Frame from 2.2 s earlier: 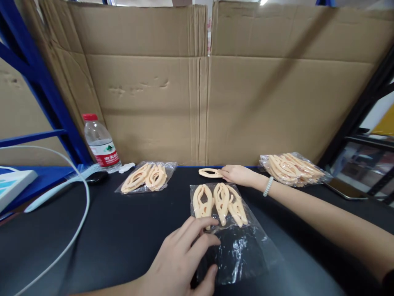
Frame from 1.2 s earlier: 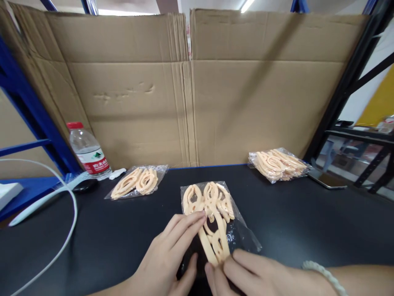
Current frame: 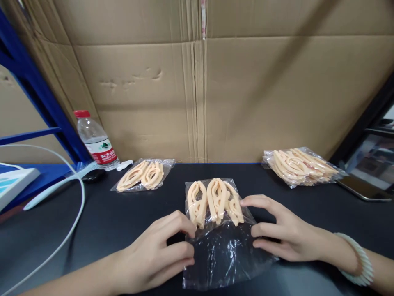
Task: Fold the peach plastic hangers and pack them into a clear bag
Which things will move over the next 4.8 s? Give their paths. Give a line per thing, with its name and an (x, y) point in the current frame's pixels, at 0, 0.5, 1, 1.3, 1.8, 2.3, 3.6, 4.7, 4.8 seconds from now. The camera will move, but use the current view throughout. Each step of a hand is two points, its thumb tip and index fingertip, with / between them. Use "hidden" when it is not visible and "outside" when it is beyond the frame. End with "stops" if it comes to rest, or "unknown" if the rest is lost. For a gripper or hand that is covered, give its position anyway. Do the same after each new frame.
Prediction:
clear bag of folded peach hangers: (220, 225) (215, 208) (213, 205) (212, 206) (212, 205) (211, 205) (217, 208) (151, 173) (149, 172)
left hand: (186, 255)/(193, 262) (184, 238)/(178, 251) (187, 214)/(180, 218) (182, 213)/(186, 209) (183, 219)/(186, 229) (187, 241)/(186, 235) (176, 177)/(178, 190) unknown
right hand: (258, 240)/(254, 242) (256, 227)/(263, 236) (245, 206)/(251, 204) (242, 210)/(237, 214) (242, 212)/(231, 211) (246, 230)/(229, 209) (252, 174)/(248, 179) unknown

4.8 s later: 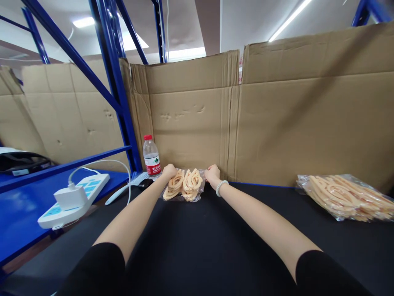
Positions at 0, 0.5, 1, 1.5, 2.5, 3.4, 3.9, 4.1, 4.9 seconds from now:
second clear bag of peach hangers: (346, 193) (346, 193) (346, 193) (346, 193) (346, 193) (345, 190) (343, 192) (336, 191) (252, 189)
left hand: (180, 169)/(177, 166) (192, 164)/(190, 162) (251, 242)/(262, 246) (250, 241)/(262, 249) (251, 240)/(262, 250) (343, 186)/(336, 186) (329, 181)/(324, 183) (324, 182)/(319, 184) (243, 203)/(241, 192)

